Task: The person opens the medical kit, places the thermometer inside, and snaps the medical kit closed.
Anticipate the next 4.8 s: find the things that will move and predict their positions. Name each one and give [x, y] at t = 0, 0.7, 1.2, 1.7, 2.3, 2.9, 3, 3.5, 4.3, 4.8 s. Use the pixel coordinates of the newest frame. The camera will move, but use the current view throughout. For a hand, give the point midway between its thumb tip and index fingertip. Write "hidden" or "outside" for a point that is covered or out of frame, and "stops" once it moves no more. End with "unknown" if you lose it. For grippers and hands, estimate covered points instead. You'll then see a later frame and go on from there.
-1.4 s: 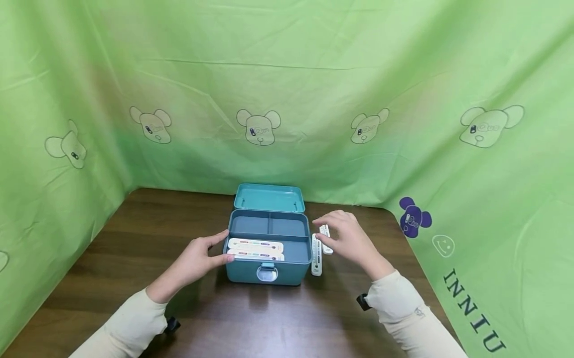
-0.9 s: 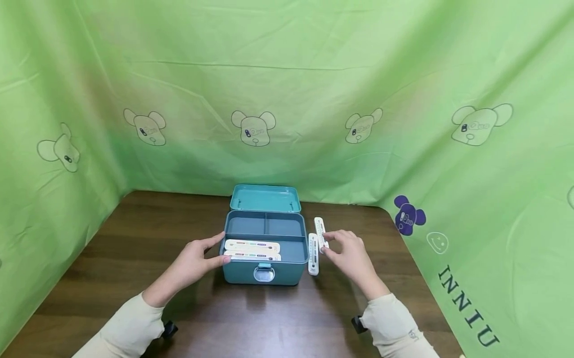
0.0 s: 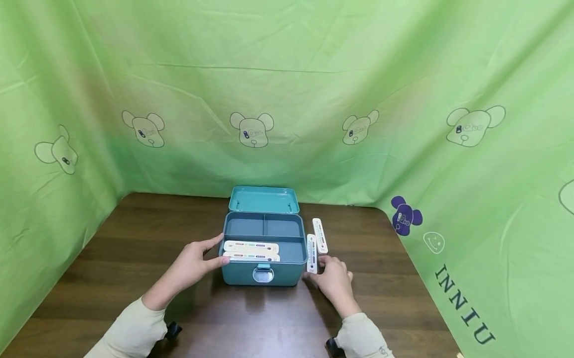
white cased thermometer: [312, 254] [312, 252] [316, 255] [328, 245] [334, 234] [325, 232] [323, 233] [305, 242] [288, 249] [275, 251]
right hand: [326, 267] [327, 273] [338, 271] [358, 260] [368, 247] [361, 239] [359, 239] [344, 241] [323, 244] [310, 248]

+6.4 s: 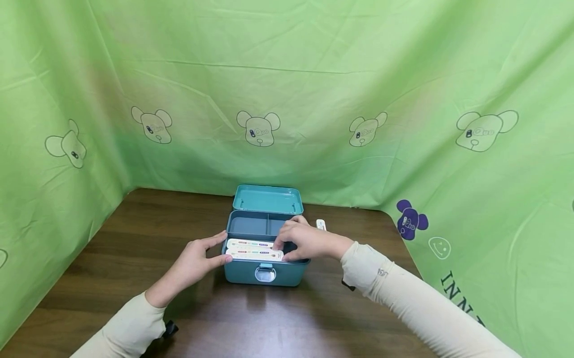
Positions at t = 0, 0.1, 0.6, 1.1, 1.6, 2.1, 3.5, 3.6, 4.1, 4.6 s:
white cased thermometer: [322, 227] [322, 227] [322, 227] [322, 227] [322, 227] [327, 236] [328, 235] [331, 234] [340, 223] [333, 227]
right hand: [294, 256] [294, 256] [296, 250] [317, 238] [338, 234] [340, 238] [351, 250] [355, 248] [371, 237] [366, 233]

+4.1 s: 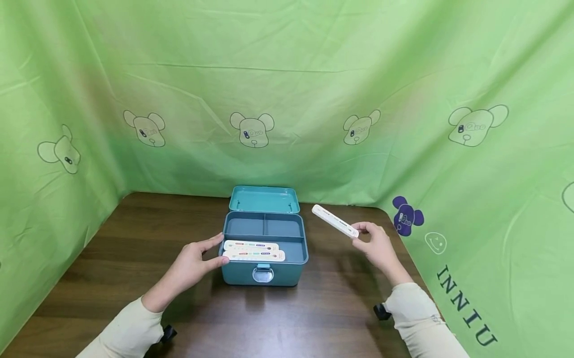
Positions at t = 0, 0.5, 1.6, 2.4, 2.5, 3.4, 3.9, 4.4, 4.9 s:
white cased thermometer: [335, 222] [327, 225] [300, 237] [289, 239] [286, 240] [265, 243] [261, 244] [258, 246] [253, 245]
right hand: [368, 235] [363, 231] [336, 234] [325, 235] [322, 235] [302, 242] [298, 245] [296, 247] [291, 248]

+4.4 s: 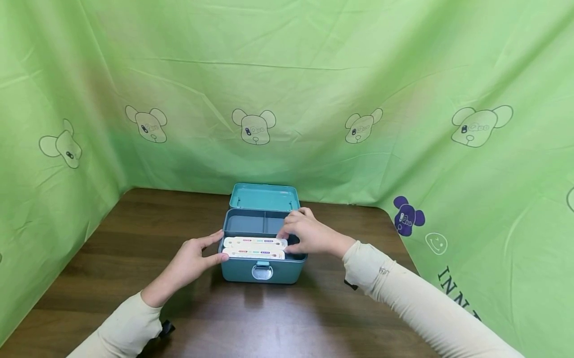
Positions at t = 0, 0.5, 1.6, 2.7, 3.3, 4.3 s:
left hand: [241, 243] [242, 244] [240, 219] [246, 203] [247, 203] [246, 199]
right hand: [296, 245] [291, 246] [290, 242] [314, 205] [313, 207] [316, 203]

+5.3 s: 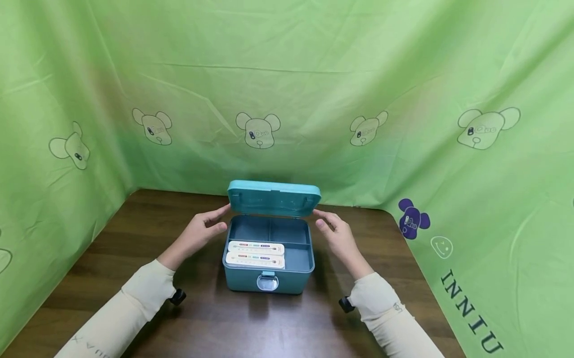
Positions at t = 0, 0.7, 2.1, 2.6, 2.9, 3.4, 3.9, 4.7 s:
teal medical kit box: [269, 250] [269, 249] [273, 233] stops
left hand: [246, 214] [245, 217] [252, 223] [252, 225] [252, 227] [253, 230] stops
right hand: [330, 214] [328, 223] [325, 225] [323, 230] [324, 231] [325, 239] [307, 254] [287, 255]

